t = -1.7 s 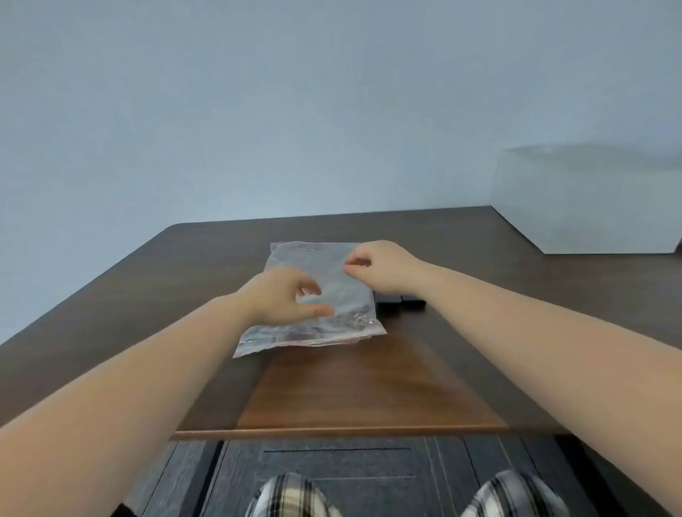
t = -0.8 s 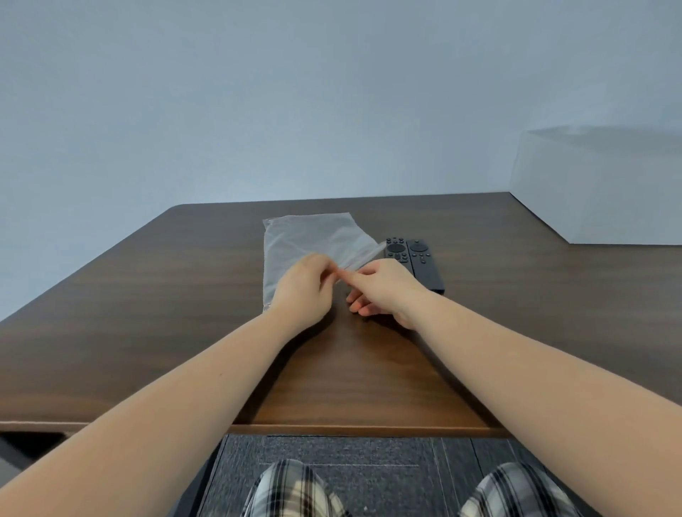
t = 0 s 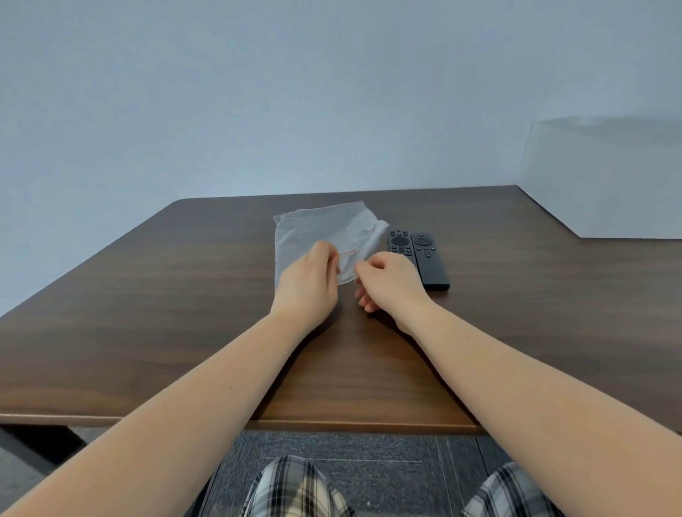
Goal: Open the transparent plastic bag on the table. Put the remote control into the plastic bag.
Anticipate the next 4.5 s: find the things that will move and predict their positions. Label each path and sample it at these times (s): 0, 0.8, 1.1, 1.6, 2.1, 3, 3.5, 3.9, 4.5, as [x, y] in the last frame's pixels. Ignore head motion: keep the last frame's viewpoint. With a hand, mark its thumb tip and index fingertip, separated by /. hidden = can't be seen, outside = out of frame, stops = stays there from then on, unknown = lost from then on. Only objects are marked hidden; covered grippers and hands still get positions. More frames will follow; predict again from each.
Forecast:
transparent plastic zip bag: [323, 245] [318, 236] [308, 248] [306, 250] [306, 243] [322, 240] [314, 238] [314, 237] [323, 244]
black remote with many buttons: [402, 250] [402, 250] [402, 250] [396, 248] [375, 184] [320, 265] [302, 248] [289, 236] [300, 245]
left hand: [328, 260]/[330, 258] [275, 242]/[292, 214] [294, 252]/[290, 243] [295, 253]/[298, 262] [295, 246]/[303, 248] [318, 237]/[324, 242] [309, 245]/[315, 249] [306, 243]/[312, 250] [300, 250]/[308, 238]
right hand: [361, 267]/[357, 284] [369, 270]/[362, 283] [375, 257]/[388, 261] [384, 268]/[404, 262] [398, 204]/[400, 207] [316, 278]/[333, 276] [316, 271]/[316, 274] [325, 271]/[327, 278] [438, 267]/[443, 254]

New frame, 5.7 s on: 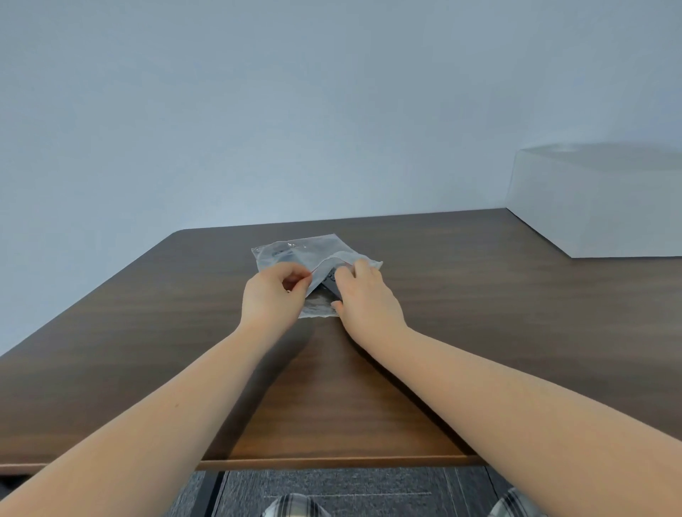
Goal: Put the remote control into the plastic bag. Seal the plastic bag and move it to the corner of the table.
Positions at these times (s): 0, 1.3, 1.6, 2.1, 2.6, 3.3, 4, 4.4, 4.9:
black remote with few buttons: [332, 282] [314, 263] [314, 263] [309, 261] [306, 259] [305, 261] [305, 260] [312, 264] [316, 266]
left hand: [306, 276]/[312, 278] [320, 317]/[311, 298] [290, 313]/[304, 286] [296, 297]/[295, 302] [289, 298]/[290, 291] [293, 294]/[297, 295] [266, 288]/[269, 295] [259, 294]/[263, 300] [265, 306]/[268, 312]
right hand: [337, 299]/[343, 280] [369, 279]/[364, 281] [386, 283]/[360, 272] [333, 306]/[319, 275] [301, 288]/[299, 289] [297, 292]/[291, 294] [327, 279]/[334, 293] [389, 285]/[387, 292] [386, 280]/[399, 290]

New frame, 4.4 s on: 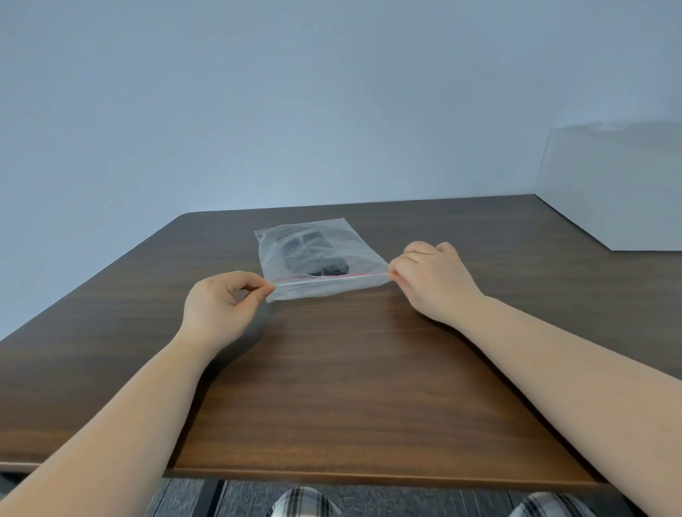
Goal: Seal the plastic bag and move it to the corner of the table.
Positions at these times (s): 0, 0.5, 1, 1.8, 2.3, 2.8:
transparent plastic zip bag: [319, 258] [324, 263] [326, 272] [421, 243] [504, 226] [522, 221]
black remote with many buttons: [298, 256] [302, 259] [298, 259] [398, 233] [485, 213] [500, 207]
black remote with few buttons: [325, 253] [330, 255] [328, 255] [423, 231] [509, 211] [526, 206]
left hand: [267, 284]/[271, 290] [273, 297]/[276, 304] [294, 268]/[278, 258] [414, 247]/[400, 227] [499, 230]/[485, 218] [518, 223]/[496, 217]
right hand: [408, 277]/[406, 284] [406, 271]/[420, 283] [413, 253]/[403, 246] [466, 238]/[455, 227] [563, 220]/[551, 216] [570, 212]/[564, 211]

